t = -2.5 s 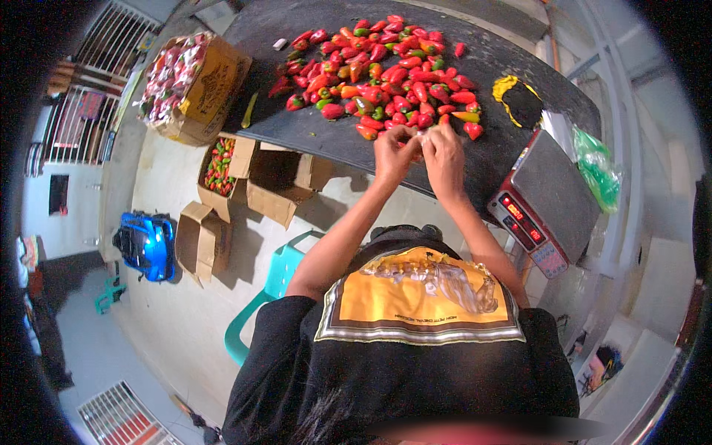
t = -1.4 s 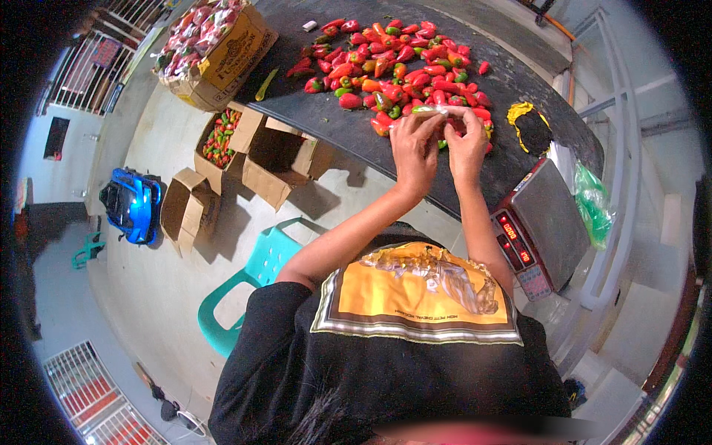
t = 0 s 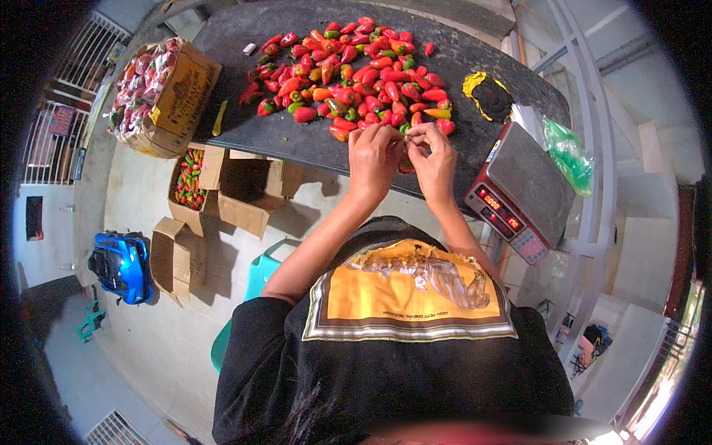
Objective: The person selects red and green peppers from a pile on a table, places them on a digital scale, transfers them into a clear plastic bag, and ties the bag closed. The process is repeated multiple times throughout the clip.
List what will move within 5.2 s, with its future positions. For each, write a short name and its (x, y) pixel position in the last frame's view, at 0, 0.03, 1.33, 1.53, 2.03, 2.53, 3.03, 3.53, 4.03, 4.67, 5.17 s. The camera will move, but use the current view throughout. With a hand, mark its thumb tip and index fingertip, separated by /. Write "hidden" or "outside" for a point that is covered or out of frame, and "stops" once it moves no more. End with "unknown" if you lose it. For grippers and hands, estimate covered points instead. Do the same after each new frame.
knotted clear bag of peppers: (404, 155) (405, 155) (409, 167) (397, 168) (396, 161) (388, 143) (257, 95) (126, 106) (141, 110) hidden hidden
left hand: (401, 144)/(397, 138) (402, 144)/(398, 138) (398, 151)/(397, 142) (389, 152)/(393, 138) (387, 141)/(387, 132) (369, 130)/(353, 119) (234, 100)/(232, 92) (140, 149)/(136, 143) (127, 144)/(122, 140) (163, 91)/(161, 84) (247, 120)/(250, 114)
right hand: (410, 144)/(413, 134) (411, 143)/(415, 133) (408, 145)/(415, 136) (404, 148)/(403, 136) (399, 149)/(393, 138) (398, 128)/(390, 124) (257, 115)/(264, 101) (123, 119)/(129, 105) (138, 138)/(136, 122) (360, 155)/(359, 147) (385, 168)/(384, 159)

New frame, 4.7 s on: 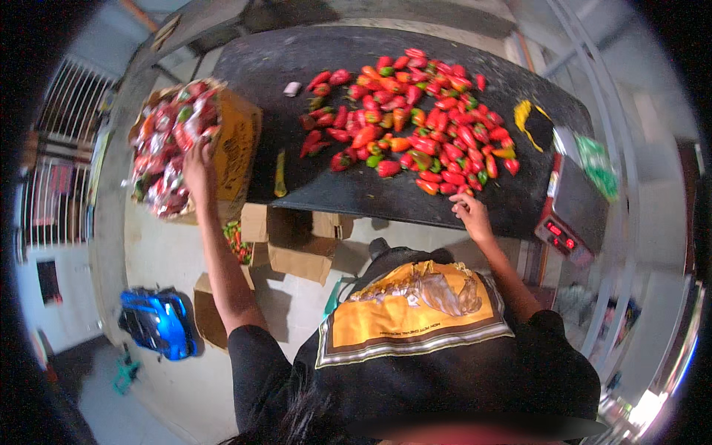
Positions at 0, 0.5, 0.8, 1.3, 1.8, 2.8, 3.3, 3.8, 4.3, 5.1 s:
long red pepper: hidden hidden hidden hidden hidden (429, 162) (374, 179) (399, 182) (579, 187) (584, 203)
wrinkled green pepper: hidden hidden hidden hidden hidden (425, 181) (368, 196) (392, 198) hidden hidden
small orange-green pepper: hidden hidden hidden hidden hidden hidden hidden (441, 142) (599, 203) (599, 233)
left hand: (207, 147)/(200, 137) (335, 181)/(335, 173) (432, 220)/(433, 210) (428, 161)/(419, 135) (428, 151)/(420, 135) (417, 156)/(429, 157) (362, 168)/(376, 168) (390, 171)/(401, 169) (576, 201)/(574, 183) (576, 210)/(585, 184)
right hand: (450, 206)/(447, 198) (472, 215)/(470, 207) (466, 191)/(462, 185) (462, 186)/(459, 178) (474, 142)/(479, 131) (479, 126)/(490, 120) (433, 159)/(433, 148) (436, 146)/(434, 137) (589, 204)/(592, 196) (591, 231)/(594, 224)

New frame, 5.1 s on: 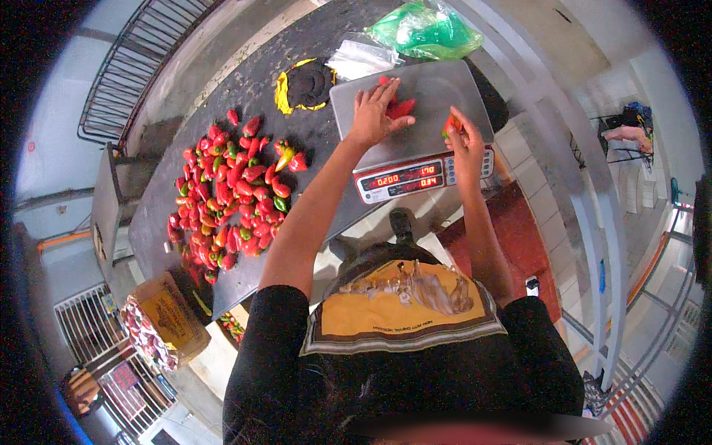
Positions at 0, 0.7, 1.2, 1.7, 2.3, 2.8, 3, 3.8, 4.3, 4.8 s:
small orange-green pepper: (453, 126) (429, 111) (422, 121) (422, 121) (421, 123) (331, 163) (259, 207) hidden hidden hidden
small smooth green pepper: hidden hidden hidden hidden hidden hidden (224, 265) (281, 210) (437, 114) (423, 107)
left hand: (411, 121)/(395, 80) (249, 251)/(259, 242) (258, 236)/(261, 230) (287, 216)/(289, 210) (315, 215)/(313, 207) (230, 274)/(222, 273) (231, 260)/(225, 263) (296, 208)/(285, 201) (325, 100)/(323, 95) (390, 56)/(372, 40)
right hand: (449, 127)/(453, 111) (435, 111)/(449, 97) (464, 134)/(468, 122) (476, 122)/(474, 112) (431, 131)/(422, 111) (342, 167)/(342, 153) (266, 207)/(268, 197) (287, 196)/(283, 188) (431, 123)/(439, 103) (496, 164)/(497, 151)

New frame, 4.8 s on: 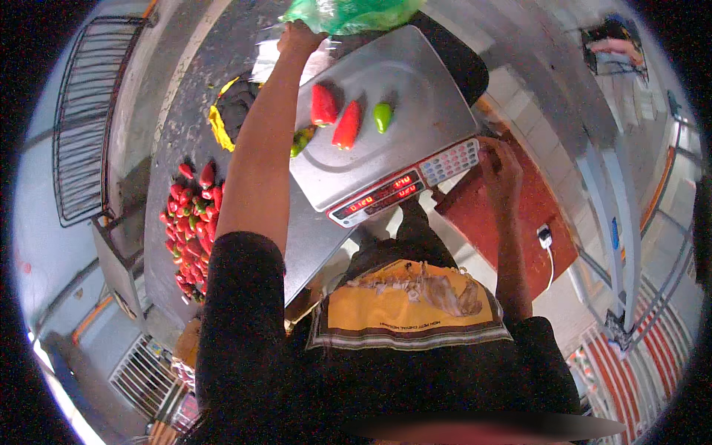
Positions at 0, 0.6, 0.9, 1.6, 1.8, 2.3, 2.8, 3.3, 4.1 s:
clear plastic bag: hidden (297, 52) (231, 42) (272, 300) (274, 323) (269, 332) (275, 328) (289, 324) (296, 342)
left hand: (324, 35)/(297, 23) (290, 39)/(285, 42) (207, 39)/(212, 41) (233, 309)/(238, 303) (242, 344)/(246, 336) (255, 362)/(252, 357) (258, 352)/(253, 346) (257, 332)/(266, 319) (290, 344)/(292, 334)
right hand: (483, 152)/(483, 136) (494, 164)/(494, 153) (504, 120)/(499, 109) (261, 297)/(247, 285) (306, 307)/(305, 297) (289, 290)/(293, 287) (269, 293)/(277, 288) (286, 323)/(259, 314) (265, 337)/(269, 336)

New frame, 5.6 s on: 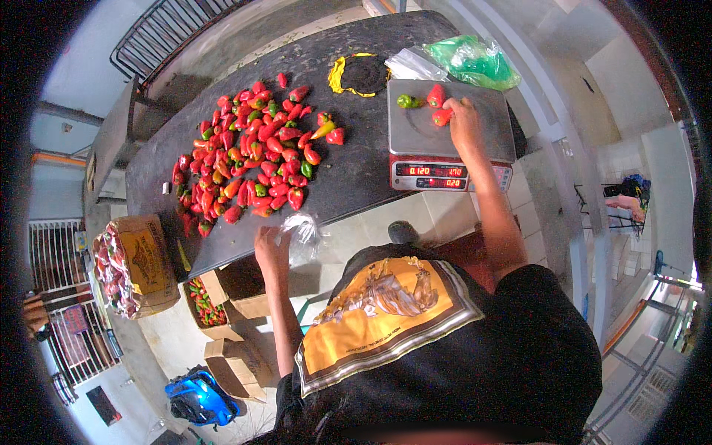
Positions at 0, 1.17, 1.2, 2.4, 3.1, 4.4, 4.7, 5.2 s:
clear plastic bag: (303, 236) (337, 186) (338, 186) (306, 163) (340, 186) (340, 193) stops
long red pepper: (442, 116) hidden hidden (341, 189) (344, 204) (337, 212) (337, 212) (332, 206)
plump red pepper: (436, 96) (442, 97) (442, 93) (334, 177) (344, 191) hidden hidden hidden
wrinkled green pepper: (408, 101) (408, 101) (408, 101) (408, 101) (408, 101) hidden (335, 182) (329, 182)
left hand: (289, 233)/(281, 232) (323, 190)/(312, 177) (322, 189)/(312, 176) (316, 199)/(313, 194) (329, 174)/(324, 176) (321, 176)/(319, 175) (321, 177)/(319, 177) (325, 176)/(324, 178)
right hand: (447, 114)/(443, 106) (432, 84)/(439, 83) (432, 81)/(438, 80) (332, 158)/(319, 162) (343, 180)/(337, 174) (332, 194)/(326, 186) (338, 194)/(337, 188) (331, 197)/(323, 186)

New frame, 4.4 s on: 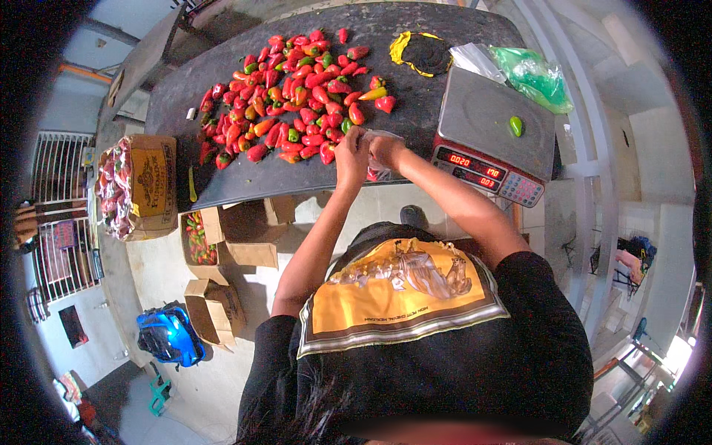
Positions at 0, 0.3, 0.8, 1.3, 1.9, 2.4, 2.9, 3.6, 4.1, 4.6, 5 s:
clear plastic bag: (379, 158) (379, 159) (381, 158) (375, 146) (379, 141) (372, 143) (380, 143) (363, 145) (371, 139) (374, 146) (386, 152)
long red pepper: (372, 176) (371, 176) (368, 169) (364, 162) (362, 163) (360, 164) (360, 165) (359, 166) (365, 168) (353, 175) (368, 179)
plump red pepper: hidden hidden hidden (377, 160) (379, 160) (377, 161) (375, 159) (374, 161) (385, 156) (371, 167) (388, 171)
wrinkled green pepper: hidden (372, 147) (370, 145) (367, 141) (361, 148) hidden hidden (354, 150) (354, 156) (358, 160) (360, 163)
small smooth green pepper: (516, 126) (516, 126) (516, 126) (516, 126) (512, 123) (373, 128) (378, 131) (373, 148) (373, 143) (379, 152) (383, 159)
left hand: (366, 136)/(363, 134) (365, 137)/(362, 137) (368, 137)/(366, 140) (353, 122)/(354, 127) (353, 117)/(349, 122) (360, 114)/(356, 119) (366, 118)/(362, 118) (341, 118)/(339, 118) (368, 125)/(370, 118) unknown
right hand: (366, 158)/(362, 149) (372, 160)/(371, 154) (365, 161)/(360, 148) (362, 154)/(355, 138) (510, 126)/(515, 115) (379, 135)/(375, 116) (366, 133)/(363, 130) (377, 134)/(380, 127) (374, 142)/(369, 97) (357, 138)/(350, 119) (378, 135)/(364, 139)

